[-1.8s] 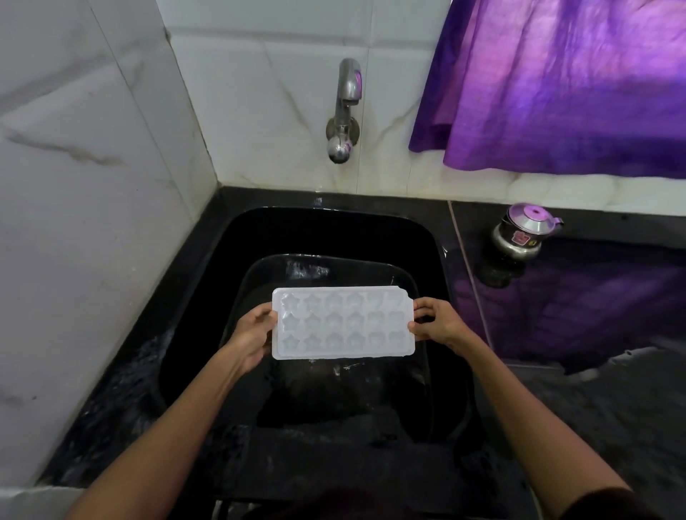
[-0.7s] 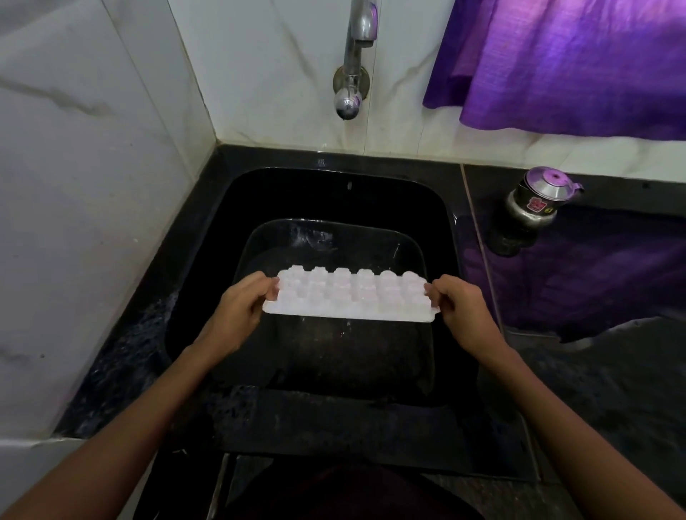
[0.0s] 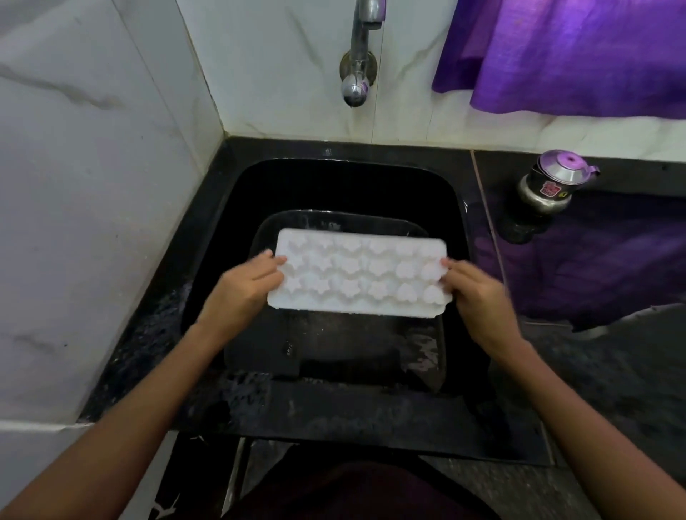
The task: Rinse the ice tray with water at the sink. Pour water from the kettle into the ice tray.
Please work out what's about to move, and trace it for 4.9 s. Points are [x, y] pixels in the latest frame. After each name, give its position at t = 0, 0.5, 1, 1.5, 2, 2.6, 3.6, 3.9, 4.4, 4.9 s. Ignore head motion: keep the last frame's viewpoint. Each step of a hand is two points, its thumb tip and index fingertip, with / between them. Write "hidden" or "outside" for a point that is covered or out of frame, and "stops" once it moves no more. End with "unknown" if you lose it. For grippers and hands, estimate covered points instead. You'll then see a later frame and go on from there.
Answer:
white plastic ice tray: [360, 272] [357, 292] [359, 275] [347, 312] [402, 285] [633, 324] stops
small steel kettle: [554, 182] [554, 182] [554, 182] [554, 182] [554, 182] [554, 182] [554, 182] [554, 182] [555, 181] [592, 183]
left hand: [278, 281]/[278, 280] [282, 292]/[283, 288] [258, 290]/[261, 289] [271, 306]/[277, 298] [290, 283]/[285, 279] [544, 310]/[532, 297] [552, 229]/[525, 227] [584, 186]/[527, 195] [564, 187]/[537, 180] [601, 191]/[575, 179]
right hand: [449, 285]/[444, 291] [448, 288]/[446, 295] [459, 286]/[453, 293] [439, 318]/[433, 326] [522, 290]/[521, 297] outside outside [641, 170]/[622, 176] [579, 178]/[587, 181] [620, 186]/[626, 188]

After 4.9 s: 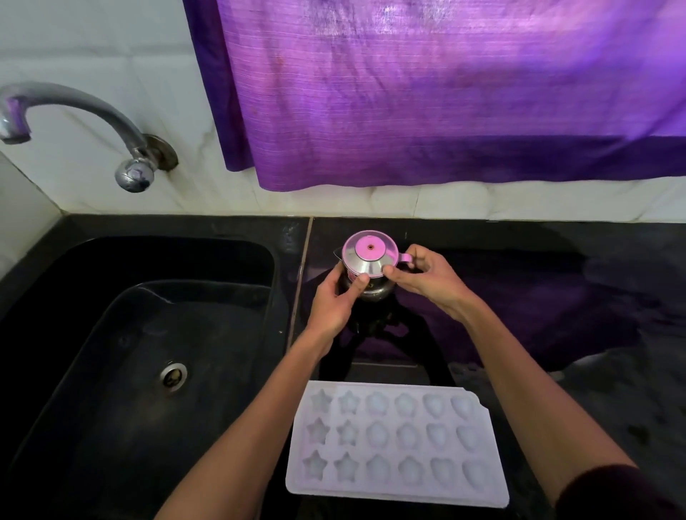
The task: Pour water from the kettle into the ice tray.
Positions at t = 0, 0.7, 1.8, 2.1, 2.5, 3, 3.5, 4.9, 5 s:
small steel kettle: [371, 265] [552, 409] [559, 430] [561, 429] [563, 426] [560, 425] [563, 424] [583, 491] [584, 492]
left hand: [371, 276]/[362, 259] [564, 425]/[519, 379] [555, 432]/[539, 407] [558, 432]/[544, 408] [558, 434]/[548, 411] [557, 433]/[540, 404] [566, 436]/[533, 395] [571, 496]/[570, 469] [571, 496]/[572, 471]
right hand: [383, 272]/[402, 271] [622, 474]/[618, 421] [590, 460]/[605, 420] [595, 462]/[610, 420] [596, 461]/[607, 417] [598, 460]/[606, 416] [601, 453]/[617, 424] outside/[641, 487] outside/[641, 488]

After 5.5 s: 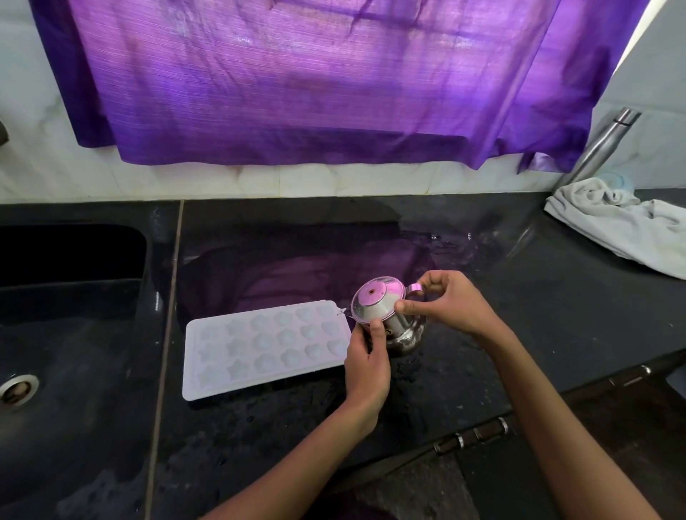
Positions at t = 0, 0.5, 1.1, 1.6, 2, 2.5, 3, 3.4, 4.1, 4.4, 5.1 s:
small steel kettle: [386, 313] [385, 311] [392, 329] [392, 333] [394, 333] [396, 331] [393, 320] [374, 300] [356, 287] stops
left hand: [378, 315]/[384, 313] [382, 315]/[373, 305] [388, 338]/[390, 330] [388, 342]/[390, 332] [389, 340]/[394, 332] [390, 337]/[394, 331] [391, 329]/[382, 319] [370, 304]/[367, 295] [348, 290]/[355, 285] stops
right hand: [394, 308]/[412, 302] [399, 313]/[421, 307] [404, 331]/[424, 323] [403, 334]/[423, 326] [406, 333]/[427, 325] [408, 331]/[429, 323] [412, 322]/[423, 313] [391, 298]/[404, 290] [359, 279]/[379, 274] stops

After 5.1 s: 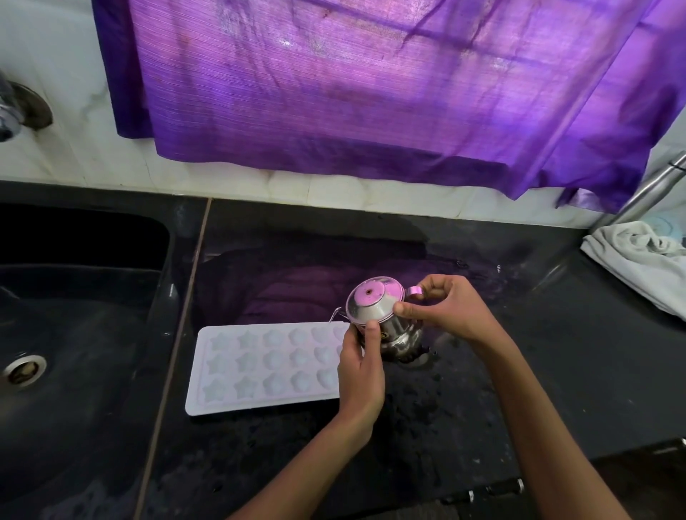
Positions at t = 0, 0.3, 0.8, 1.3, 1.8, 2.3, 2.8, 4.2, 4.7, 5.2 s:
small steel kettle: [383, 316] [386, 322] [385, 341] [390, 344] [391, 343] [396, 348] [397, 371] [397, 361] [378, 336] [360, 320]
left hand: [373, 318]/[380, 314] [379, 325]/[379, 316] [376, 345]/[381, 335] [377, 345]/[389, 343] [379, 343]/[389, 338] [389, 354]/[383, 335] [387, 376]/[401, 374] [389, 369]/[396, 365] [365, 341]/[370, 337] [347, 321]/[355, 315]
right hand: [392, 313]/[409, 306] [400, 323]/[415, 311] [394, 341]/[412, 326] [396, 341]/[417, 329] [399, 341]/[417, 329] [413, 348]/[428, 339] [406, 370]/[420, 350] [418, 360]/[429, 345] [394, 332]/[409, 321] [370, 310]/[388, 302]

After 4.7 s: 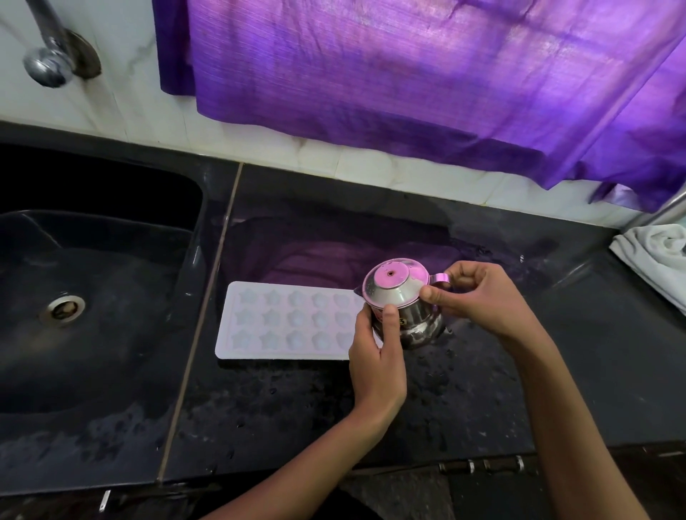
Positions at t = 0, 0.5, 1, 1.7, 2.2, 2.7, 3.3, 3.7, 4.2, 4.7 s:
small steel kettle: [403, 301] [387, 285] [385, 283] [386, 281] [382, 277] [384, 299] [390, 303] [390, 303] [390, 308] [393, 329]
left hand: [391, 303]/[394, 303] [374, 285]/[381, 282] [371, 284]/[381, 282] [369, 282]/[380, 283] [370, 282]/[374, 277] [369, 305]/[383, 306] [372, 308]/[387, 310] [374, 308]/[386, 306] [382, 317]/[378, 305] [381, 337]/[387, 322]
right hand: [421, 296]/[434, 291] [400, 273]/[415, 272] [392, 271]/[410, 271] [391, 270]/[409, 270] [398, 274]/[414, 274] [393, 290]/[411, 290] [397, 291]/[415, 292] [399, 292]/[419, 293] [408, 304]/[423, 305] [405, 319]/[421, 320]

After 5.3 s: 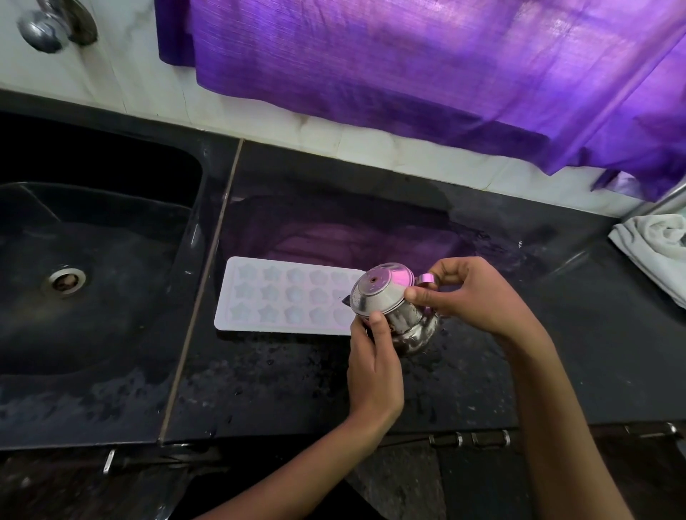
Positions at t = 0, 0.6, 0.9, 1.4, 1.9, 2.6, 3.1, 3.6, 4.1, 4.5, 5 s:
small steel kettle: [393, 307] [394, 305] [388, 301] [370, 289] [351, 268] [348, 260] [350, 262] [350, 272] [351, 286] stops
left hand: [377, 311]/[383, 302] [383, 309]/[387, 298] [382, 305]/[374, 288] [362, 291]/[354, 272] [334, 267]/[345, 260] [331, 258]/[344, 255] [335, 259]/[344, 254] [338, 272]/[343, 260] [334, 286]/[343, 275] [336, 286]/[346, 278] [338, 283]/[349, 274]
right hand: [400, 294]/[420, 298] [408, 294]/[423, 296] [406, 296]/[421, 296] [385, 279]/[401, 282] [356, 251]/[378, 254] [347, 240]/[370, 242] [350, 242]/[373, 247] [354, 256]/[380, 260] [351, 269]/[374, 269] [353, 267]/[377, 267] [358, 263]/[379, 264]

